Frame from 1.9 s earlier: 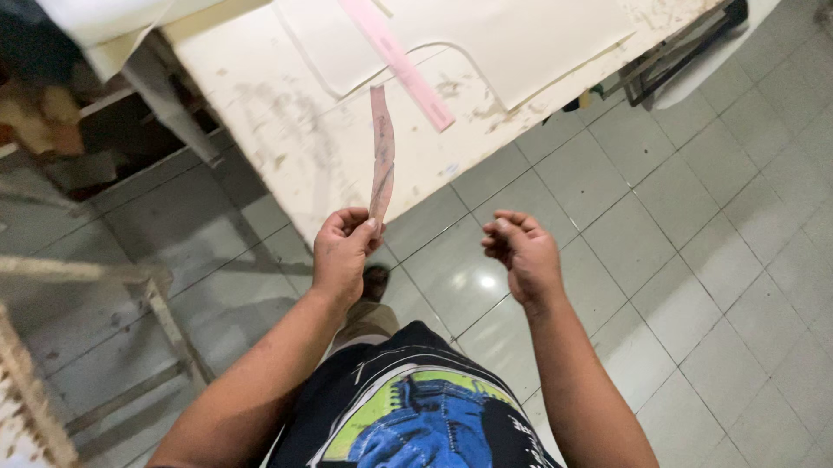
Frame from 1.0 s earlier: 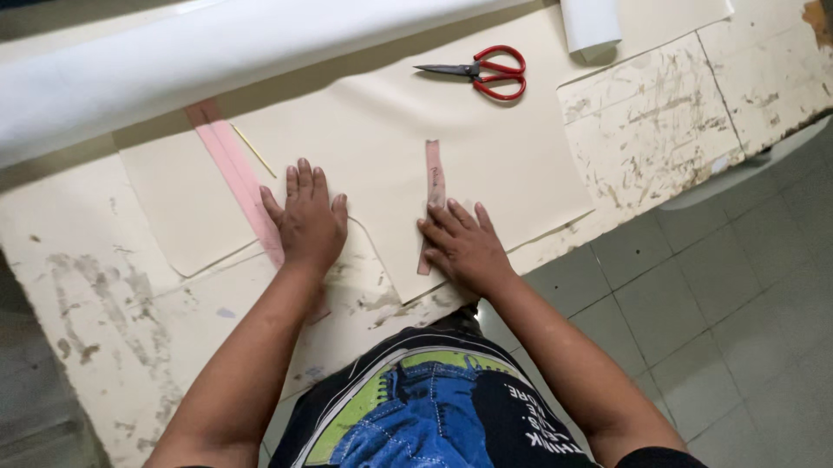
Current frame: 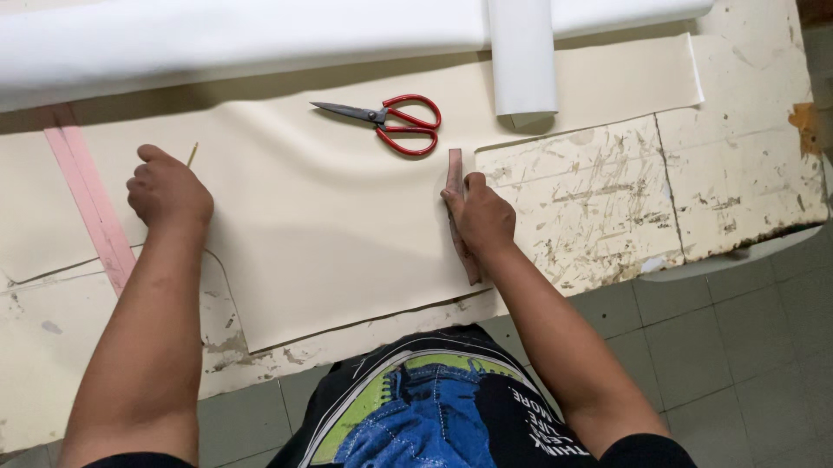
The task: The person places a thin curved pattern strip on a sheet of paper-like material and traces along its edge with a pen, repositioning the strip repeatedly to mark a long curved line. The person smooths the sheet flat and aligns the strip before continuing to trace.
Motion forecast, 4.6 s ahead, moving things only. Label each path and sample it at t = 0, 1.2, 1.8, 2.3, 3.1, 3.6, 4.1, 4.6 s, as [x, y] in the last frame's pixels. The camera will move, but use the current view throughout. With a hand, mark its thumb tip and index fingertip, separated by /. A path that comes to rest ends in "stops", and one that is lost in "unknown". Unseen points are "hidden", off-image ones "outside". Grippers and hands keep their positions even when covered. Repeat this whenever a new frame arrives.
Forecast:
thin yellow pen: [189, 162] [359, 194] [504, 190] [506, 218] [495, 225] stops
left hand: [184, 180]/[149, 160] [461, 273]/[445, 226] [466, 266]/[453, 221] [470, 269]/[456, 220] stops
right hand: [447, 194]/[470, 185] [370, 200]/[371, 198] [503, 183]/[494, 189] [508, 226]/[499, 222] [495, 235]/[487, 220] stops

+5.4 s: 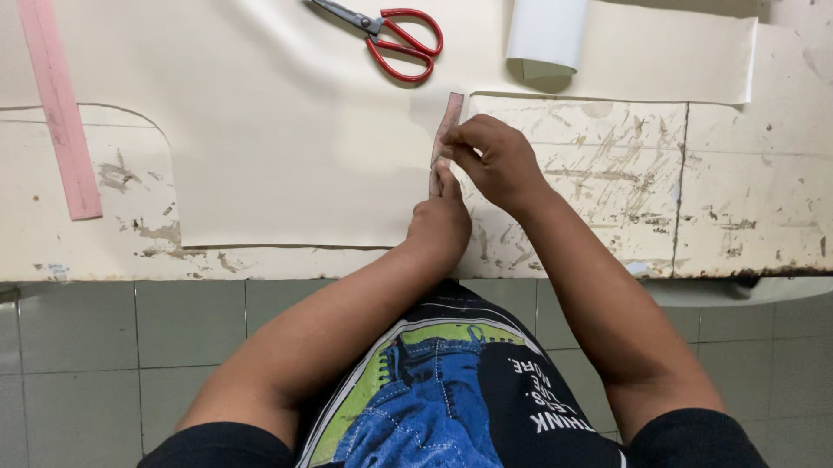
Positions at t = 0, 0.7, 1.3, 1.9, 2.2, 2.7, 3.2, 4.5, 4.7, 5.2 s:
thin yellow pen: [452, 146] [435, 163] hidden hidden hidden [461, 84] [472, 96] [457, 244] [456, 198] [458, 247]
left hand: [453, 218]/[439, 168] [444, 227]/[447, 186] [453, 204]/[447, 183] [453, 202]/[451, 165] [448, 206]/[451, 150] [432, 196]/[441, 158] [436, 216]/[444, 162] [437, 225]/[439, 158] [428, 209]/[437, 153] [435, 227]/[439, 155]
right hand: [448, 151]/[449, 141] [432, 161]/[437, 160] [451, 102]/[454, 102] [447, 113]/[451, 112] [440, 133]/[445, 133] [461, 80]/[464, 81] [474, 96]/[478, 95] [461, 251]/[461, 246] [457, 204]/[457, 198] [461, 255]/[460, 249]

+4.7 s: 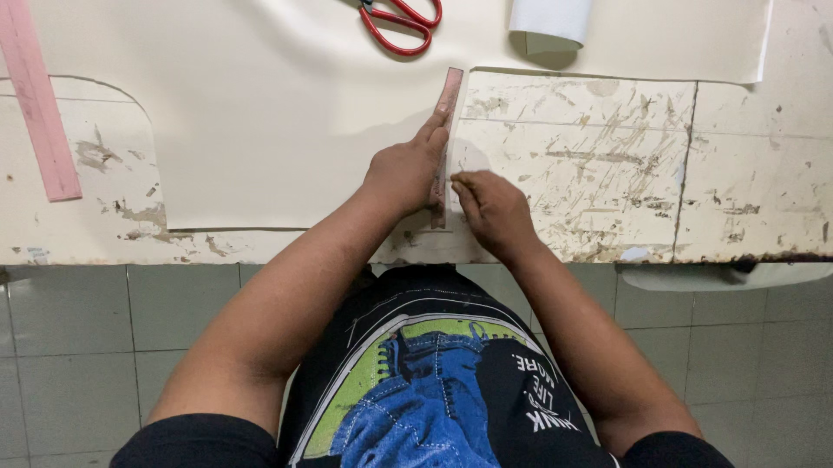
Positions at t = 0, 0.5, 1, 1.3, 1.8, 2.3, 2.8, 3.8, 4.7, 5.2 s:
curved pink pattern strip: [441, 147] [441, 147] [441, 146] [441, 148] [442, 147] [440, 147] [440, 141] [441, 140] [411, 145] [411, 144]
thin yellow pen: [454, 181] [456, 231] [449, 232] [445, 235] [437, 199] [435, 168] [441, 145] [475, 70] hidden hidden
left hand: [425, 192]/[435, 133] [432, 211]/[437, 136] [434, 211]/[446, 123] [433, 209]/[440, 134] [429, 181]/[440, 136] [423, 152]/[442, 133] [461, 192]/[455, 169] [445, 174]/[431, 128] [406, 208]/[408, 137] [410, 211]/[407, 137]
right hand: [455, 186]/[456, 180] [458, 240]/[458, 233] [452, 242]/[452, 236] [447, 246]/[445, 237] [440, 210]/[438, 199] [436, 171]/[437, 164] [443, 146]/[443, 139] [492, 82]/[480, 75] [436, 195]/[420, 171] [436, 195]/[423, 171]

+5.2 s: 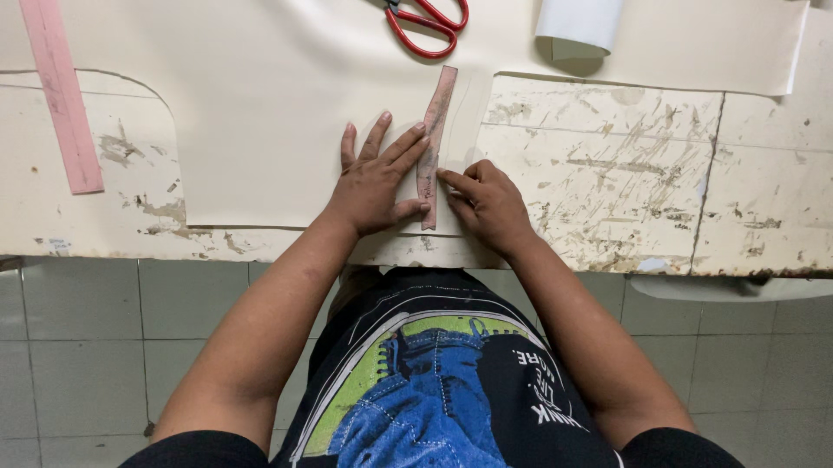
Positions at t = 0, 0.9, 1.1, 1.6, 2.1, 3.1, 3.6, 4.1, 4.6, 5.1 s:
thin yellow pen: hidden hidden hidden hidden [435, 120] [448, 54] [462, 66] [456, 108] [448, 161] [444, 229]
left hand: [426, 214]/[426, 139] [425, 217]/[427, 142] [426, 217]/[427, 142] [429, 217]/[429, 141] [451, 175]/[425, 126] [441, 180]/[439, 152] [434, 167]/[430, 165] [419, 219]/[434, 135] [426, 198]/[428, 155] [424, 204]/[428, 149]
right hand: [453, 199]/[441, 174] [452, 201]/[439, 178] [464, 197]/[459, 158] [461, 197]/[458, 160] [436, 117]/[435, 116] [450, 58]/[454, 54] [462, 60]/[469, 56] [456, 111]/[460, 111] [450, 168]/[450, 163] [449, 240]/[448, 234]

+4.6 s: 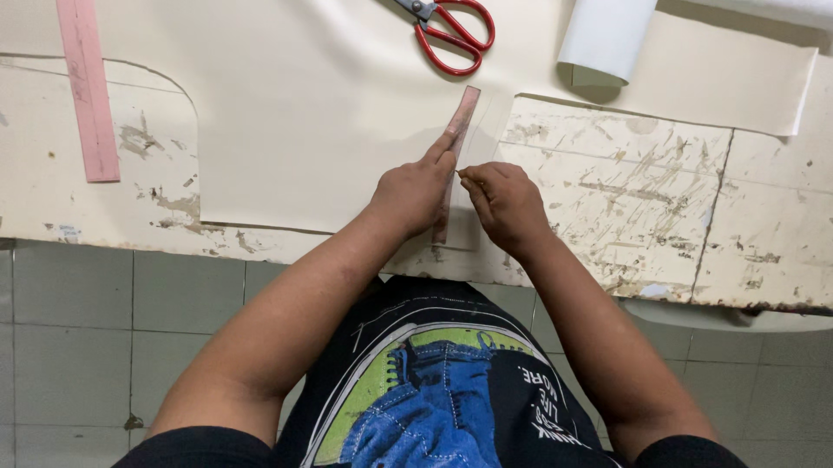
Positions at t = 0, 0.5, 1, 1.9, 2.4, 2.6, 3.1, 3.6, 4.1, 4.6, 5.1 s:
curved pink pattern strip: [450, 161] [449, 162] [448, 161] [449, 162] [449, 162] [449, 163] [446, 157] [448, 150] [446, 150] [421, 157] [420, 158]
thin yellow pen: [463, 175] [454, 242] [452, 251] [442, 249] [443, 215] [442, 195] [482, 160] [437, 177] [465, 99] hidden hidden
left hand: [437, 210]/[442, 168] [435, 215]/[443, 162] [434, 222]/[443, 163] [431, 221]/[445, 159] [435, 177]/[444, 166] [432, 179]/[441, 169] [469, 181]/[452, 132] [465, 220]/[468, 199] [459, 192]/[459, 161] [418, 200]/[418, 152] [409, 219]/[416, 155]
right hand: [465, 183]/[465, 178] [459, 253]/[459, 248] [454, 262]/[455, 253] [447, 264]/[444, 252] [445, 224]/[443, 215] [445, 208]/[442, 195] [494, 172]/[492, 165] [441, 182]/[438, 178] [466, 99]/[468, 98] [451, 208]/[446, 186] [435, 225]/[425, 196]

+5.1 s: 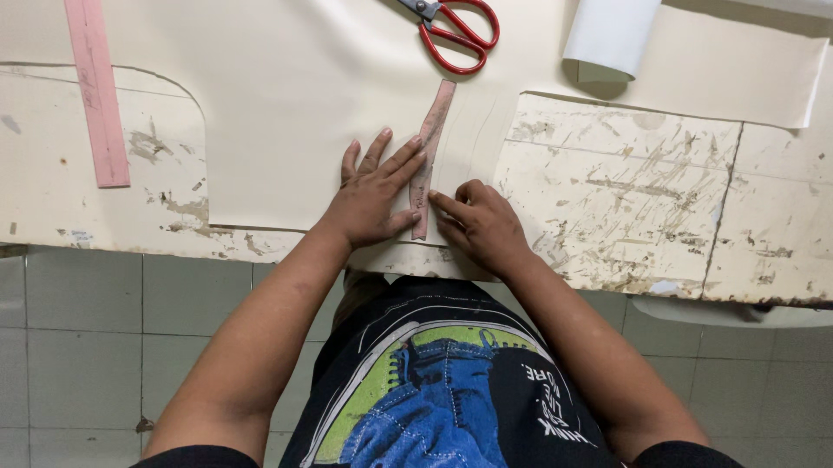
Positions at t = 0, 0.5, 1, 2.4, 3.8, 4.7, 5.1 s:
curved pink pattern strip: [426, 157] [425, 159] [425, 159] [425, 151] [429, 141] [431, 161] [429, 160]
thin yellow pen: hidden hidden hidden [442, 114] [452, 71] [434, 210] [433, 239]
left hand: [415, 219]/[422, 155] [416, 223]/[422, 155] [416, 222]/[424, 154] [439, 183]/[422, 139] [445, 171]/[427, 122] [411, 203]/[435, 130] [409, 212]/[434, 128]
right hand: [442, 225]/[432, 196] [444, 224]/[436, 191] [444, 225]/[434, 195] [446, 119]/[445, 113] [453, 65]/[458, 65] [437, 223]/[439, 218] [437, 252]/[439, 245]

